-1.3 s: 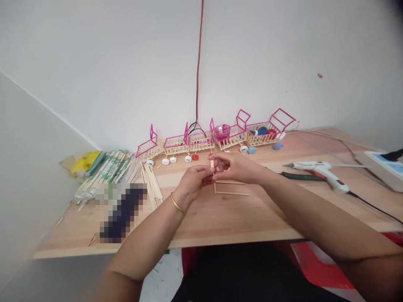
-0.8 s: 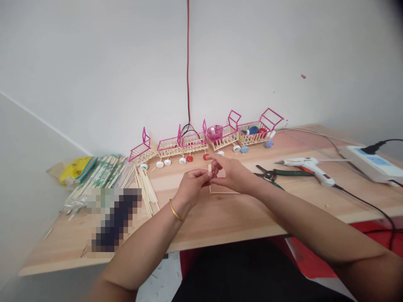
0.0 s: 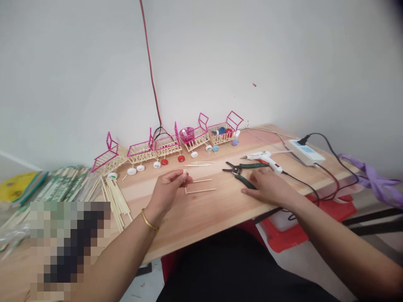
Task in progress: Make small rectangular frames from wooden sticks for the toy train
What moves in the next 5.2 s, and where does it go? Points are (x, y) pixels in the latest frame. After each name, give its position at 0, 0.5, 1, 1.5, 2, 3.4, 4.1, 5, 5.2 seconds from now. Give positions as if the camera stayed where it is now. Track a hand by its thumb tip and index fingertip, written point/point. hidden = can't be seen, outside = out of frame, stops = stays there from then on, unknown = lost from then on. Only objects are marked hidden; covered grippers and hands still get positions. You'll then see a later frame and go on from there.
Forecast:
green-handled wire cutters: (242, 172) (225, 177) (197, 185) (202, 177) (199, 174) (201, 177) (223, 166) (249, 171) (249, 171)
short wooden stick: (184, 174) (194, 182) (189, 182) (182, 175) (179, 176) (181, 180) (182, 174) (185, 176) (186, 175)
short wooden stick: (186, 173) (195, 182) (191, 181) (183, 175) (180, 176) (182, 180) (183, 173) (188, 178) (197, 177)
left hand: (188, 174)/(189, 176) (197, 187)/(199, 187) (192, 184)/(196, 185) (191, 179)/(194, 178) (186, 178)/(190, 180) (190, 181)/(194, 184) (184, 174)/(187, 175) (190, 178)/(189, 178) (189, 176)/(189, 173)

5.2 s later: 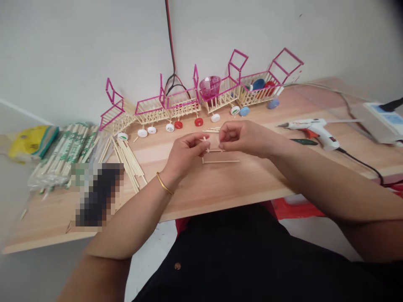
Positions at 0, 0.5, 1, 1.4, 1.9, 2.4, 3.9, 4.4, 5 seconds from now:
short wooden stick: (220, 144) (237, 154) stops
left hand: (209, 143)/(209, 138) (208, 152)/(209, 147) (216, 162)/(215, 163) (215, 161)/(215, 163) (214, 162)/(214, 164) (214, 160)/(215, 164) (212, 151)/(213, 152) (225, 165)/(230, 161) (194, 151)/(194, 154)
right hand: (220, 149)/(223, 144) (239, 158)/(239, 156) (237, 157)/(240, 156) (237, 158)/(239, 157) (235, 157)/(238, 158) (235, 158)/(239, 159) (243, 149)/(235, 148) (239, 146)/(231, 147) (236, 148)/(230, 146)

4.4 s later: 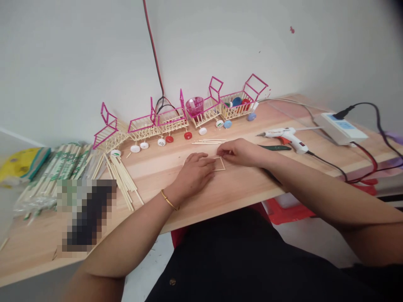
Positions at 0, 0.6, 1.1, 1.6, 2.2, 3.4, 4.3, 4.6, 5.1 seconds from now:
short wooden stick: hidden hidden hidden hidden hidden hidden (183, 166) (184, 165) (198, 159)
short wooden stick: (222, 163) (222, 165) (222, 165) (222, 165) (222, 165) (217, 165) (227, 161) (229, 159) (199, 158)
left hand: (213, 175)/(218, 170) (185, 163)/(185, 166) (188, 166)/(188, 171) (189, 166)/(190, 171) (188, 164)/(187, 169) (194, 174)/(196, 173) (180, 155)/(179, 160) (182, 166)/(180, 170) (202, 160)/(202, 160)
right hand: (225, 156)/(218, 157) (222, 158)/(217, 156) (203, 160)/(202, 159) (203, 161)/(202, 162) (207, 157)/(204, 159) (220, 170)/(219, 170) (229, 164)/(233, 168) (231, 161)/(234, 163) (200, 156)/(201, 158)

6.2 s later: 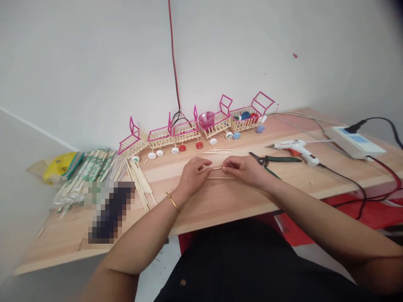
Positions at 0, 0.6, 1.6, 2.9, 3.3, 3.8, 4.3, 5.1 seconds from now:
green-handled wire cutters: (267, 162) (267, 162) (267, 162) (267, 162) (267, 162) (266, 166) (266, 164) (234, 172)
short wooden stick: (220, 169) (221, 168) (214, 166) (211, 169) (211, 166) (211, 167) (213, 164) (215, 174)
left hand: (211, 168)/(212, 164) (213, 171)/(217, 171) (218, 170)/(218, 171) (212, 166)/(213, 168) (214, 166)/(215, 167) (214, 165)/(213, 166) (216, 167)/(215, 166) (224, 176)/(228, 175)
right hand: (223, 170)/(224, 171) (224, 168)/(221, 170) (213, 166)/(214, 171) (211, 174)/(205, 163) (210, 173)/(207, 163) (256, 176)/(257, 153) (270, 174)/(263, 160) (248, 186)/(231, 164)

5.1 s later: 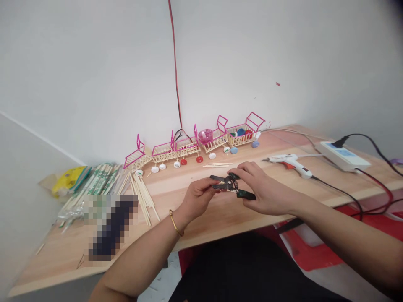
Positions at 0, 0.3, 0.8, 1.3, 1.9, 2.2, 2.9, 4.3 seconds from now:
green-handled wire cutters: (231, 184) (231, 185) (231, 182) (232, 184) (234, 189) (255, 165) (267, 171) (267, 171)
short wooden stick: (213, 186) (213, 186) (213, 186) (214, 186) (213, 182) (213, 180) (194, 177) (193, 183)
short wooden stick: (214, 186) (214, 186) (215, 186) (215, 186) (215, 183) (214, 181) (196, 176) (195, 182)
long wooden stick: (221, 192) (221, 192) (221, 192) (221, 192) (221, 192) (221, 192) (221, 192) (214, 186)
left hand: (222, 188)/(226, 187) (220, 187)/(228, 187) (216, 185)/(223, 188) (219, 187)/(225, 191) (224, 191)/(226, 198) (217, 182)/(217, 182) (194, 177)/(197, 175) (204, 191)/(203, 194)
right hand: (246, 198)/(228, 177) (241, 195)/(228, 177) (241, 190)/(236, 181) (245, 196)/(229, 176) (242, 196)/(238, 188) (253, 174)/(260, 167) (221, 176)/(220, 178) (221, 192)/(224, 198)

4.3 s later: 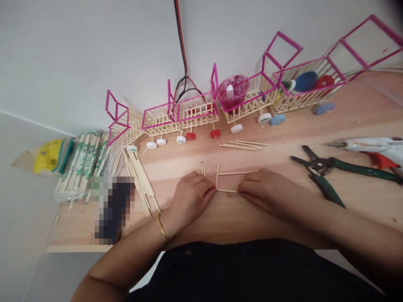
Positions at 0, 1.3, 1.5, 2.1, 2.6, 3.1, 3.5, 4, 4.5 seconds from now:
left hand: (217, 190)/(215, 191) (217, 190)/(214, 194) (216, 190)/(214, 193) (217, 190)/(214, 193) (217, 190)/(214, 193) (215, 189)/(215, 192) (213, 187)/(214, 188) (211, 183)/(216, 176) (211, 183)/(217, 174)
right hand: (242, 193)/(244, 199) (248, 173)/(248, 176) (249, 173)/(248, 177) (249, 174)/(248, 178) (250, 172)/(248, 175) (271, 161)/(266, 164) (274, 170)/(273, 175) (266, 174)/(266, 177) (265, 177)/(263, 179)

